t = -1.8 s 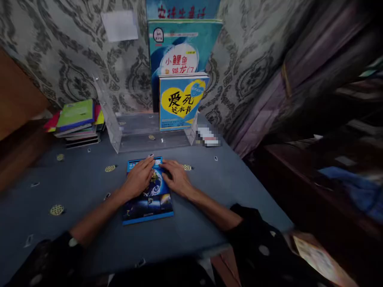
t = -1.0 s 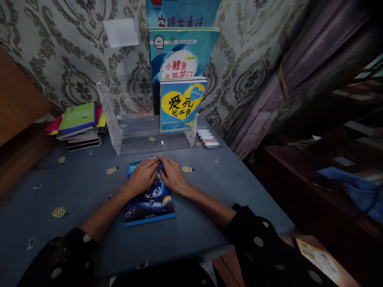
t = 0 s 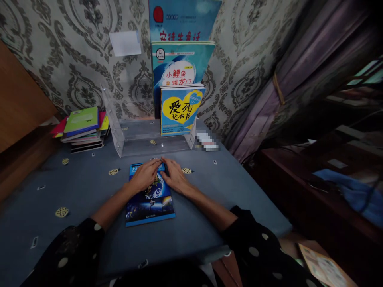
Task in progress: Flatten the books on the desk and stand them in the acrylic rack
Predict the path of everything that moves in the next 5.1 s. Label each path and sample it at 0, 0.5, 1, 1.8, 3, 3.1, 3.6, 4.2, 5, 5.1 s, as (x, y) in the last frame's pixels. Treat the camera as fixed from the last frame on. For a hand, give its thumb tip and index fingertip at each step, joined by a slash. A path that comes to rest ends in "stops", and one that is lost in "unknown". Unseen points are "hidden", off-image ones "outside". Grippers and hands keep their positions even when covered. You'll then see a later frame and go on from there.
blue book with Earth cover: (150, 192) (149, 192) (149, 191) (147, 179) stops
left hand: (156, 168)/(162, 162) (158, 169)/(166, 165) (160, 181)/(169, 176) (158, 169)/(166, 166) (156, 171)/(166, 169) (156, 174)/(167, 172) (156, 193)/(171, 194) (152, 191)/(167, 190) (129, 165)/(136, 160) (128, 165)/(136, 160)
right hand: (162, 172)/(160, 158) (165, 178)/(162, 163) (163, 206)/(162, 176) (163, 201)/(159, 179) (162, 201)/(160, 175) (162, 200)/(162, 171) (163, 200)/(161, 173) (163, 199)/(159, 179) (141, 172)/(138, 166) (135, 174)/(132, 168)

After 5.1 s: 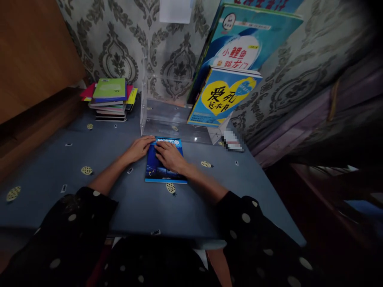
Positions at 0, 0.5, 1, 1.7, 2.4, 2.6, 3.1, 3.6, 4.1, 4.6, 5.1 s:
left hand: (149, 144)/(157, 140) (150, 144)/(157, 141) (151, 145)/(158, 141) (153, 164)/(157, 151) (167, 193)/(179, 185) (179, 194)/(186, 186) (183, 183)/(189, 179) (159, 146)/(160, 140) (167, 142)/(168, 140) (179, 143)/(183, 141) (180, 157)/(185, 152)
right hand: (155, 154)/(153, 147) (144, 177)/(139, 172) (159, 192)/(149, 185) (187, 184)/(181, 182) (193, 178)/(184, 177) (194, 178)/(185, 176) (191, 179)/(183, 171) (177, 151)/(174, 145) (183, 143)/(180, 136) (185, 142)/(182, 133) (184, 142)/(180, 136)

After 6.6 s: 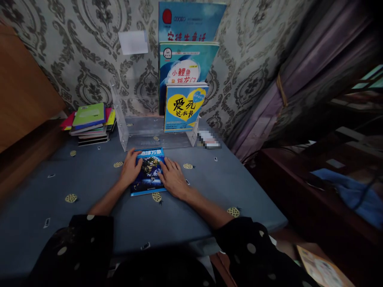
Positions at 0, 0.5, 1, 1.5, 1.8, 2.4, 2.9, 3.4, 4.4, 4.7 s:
blue book with Earth cover: (149, 171) (148, 169) (144, 147) (154, 191) (157, 191) (157, 195) stops
left hand: (140, 158)/(142, 153) (139, 156)/(139, 154) (129, 144)/(132, 139) (143, 213)/(155, 196) (132, 209)/(158, 199) (138, 176)/(142, 170) (141, 174)/(147, 169) (151, 174)/(157, 167) (166, 169)/(173, 165) (167, 171)/(173, 167)
right hand: (158, 173)/(159, 162) (158, 172)/(160, 161) (164, 154)/(161, 151) (176, 184)/(166, 183) (177, 187)/(166, 184) (167, 181)/(163, 170) (167, 181)/(163, 169) (167, 180)/(164, 169) (168, 181)/(165, 171) (169, 183)/(166, 173)

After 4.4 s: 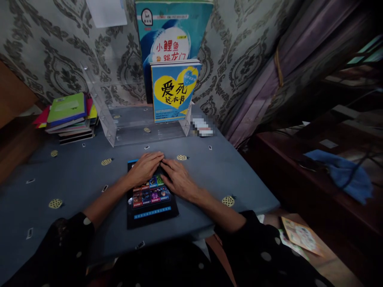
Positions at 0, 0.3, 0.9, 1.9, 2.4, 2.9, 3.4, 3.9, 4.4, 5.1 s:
blue book with Earth cover: (150, 190) (150, 190) (150, 190) (149, 191) (147, 191) (147, 192) (148, 189) (149, 189) (149, 185) (156, 219)
left hand: (159, 163)/(166, 158) (160, 164)/(166, 160) (163, 179)/(171, 174) (159, 233)/(179, 214) (150, 243)/(164, 223) (124, 255)/(137, 236) (125, 250)/(139, 233) (133, 226)/(141, 210) (136, 174)/(140, 163) (125, 207)/(142, 197)
right hand: (161, 175)/(157, 164) (162, 177)/(159, 167) (169, 192)/(161, 181) (186, 235)/(171, 219) (186, 230)/(168, 220) (146, 261)/(131, 240) (164, 244)/(157, 219) (176, 232)/(162, 216) (167, 230)/(161, 199) (184, 253)/(170, 234)

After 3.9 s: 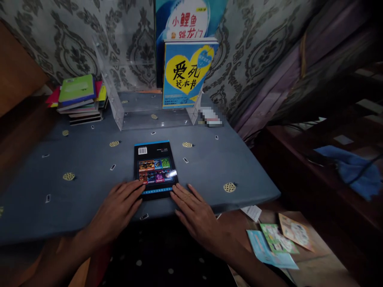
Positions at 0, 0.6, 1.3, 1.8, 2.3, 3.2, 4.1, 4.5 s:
blue book with Earth cover: (155, 169) (155, 167) (162, 193) (152, 163) (150, 136) (153, 135) (175, 103) (188, 84)
left hand: (139, 199)/(147, 187) (143, 156)/(147, 146) (132, 182)/(148, 175) (135, 165)/(145, 152) (138, 133)/(140, 134) (152, 143)/(146, 151) (162, 114)/(158, 109) (167, 98)/(168, 95)
right hand: (179, 208)/(166, 193) (170, 206)/(166, 179) (188, 218)/(175, 203) (174, 154)/(170, 147) (167, 136)/(167, 138) (173, 136)/(170, 136) (193, 105)/(190, 106) (205, 85)/(200, 88)

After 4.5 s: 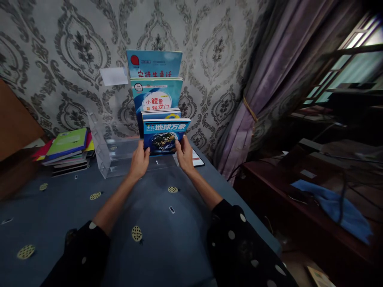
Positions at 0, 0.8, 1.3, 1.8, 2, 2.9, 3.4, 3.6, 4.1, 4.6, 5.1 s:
blue book with Earth cover: (164, 137) (163, 148) stops
left hand: (148, 148)/(149, 146) (148, 152)/(146, 151) (148, 152)/(143, 139) (147, 152)/(143, 140) (148, 152)/(144, 141) (148, 150)/(143, 141) (146, 148)/(144, 142) (146, 148)/(143, 142) (147, 148)/(141, 143) (145, 145)/(141, 140) (116, 133)/(116, 129)
right hand: (176, 139)/(174, 139) (179, 146)/(175, 142) (179, 147)/(177, 141) (177, 141)/(175, 136) (178, 140)/(175, 137) (179, 138)/(175, 140) (180, 137)/(178, 141) (180, 138)/(178, 141) (180, 137)/(178, 139) (181, 135)/(180, 137) (180, 133)/(183, 130)

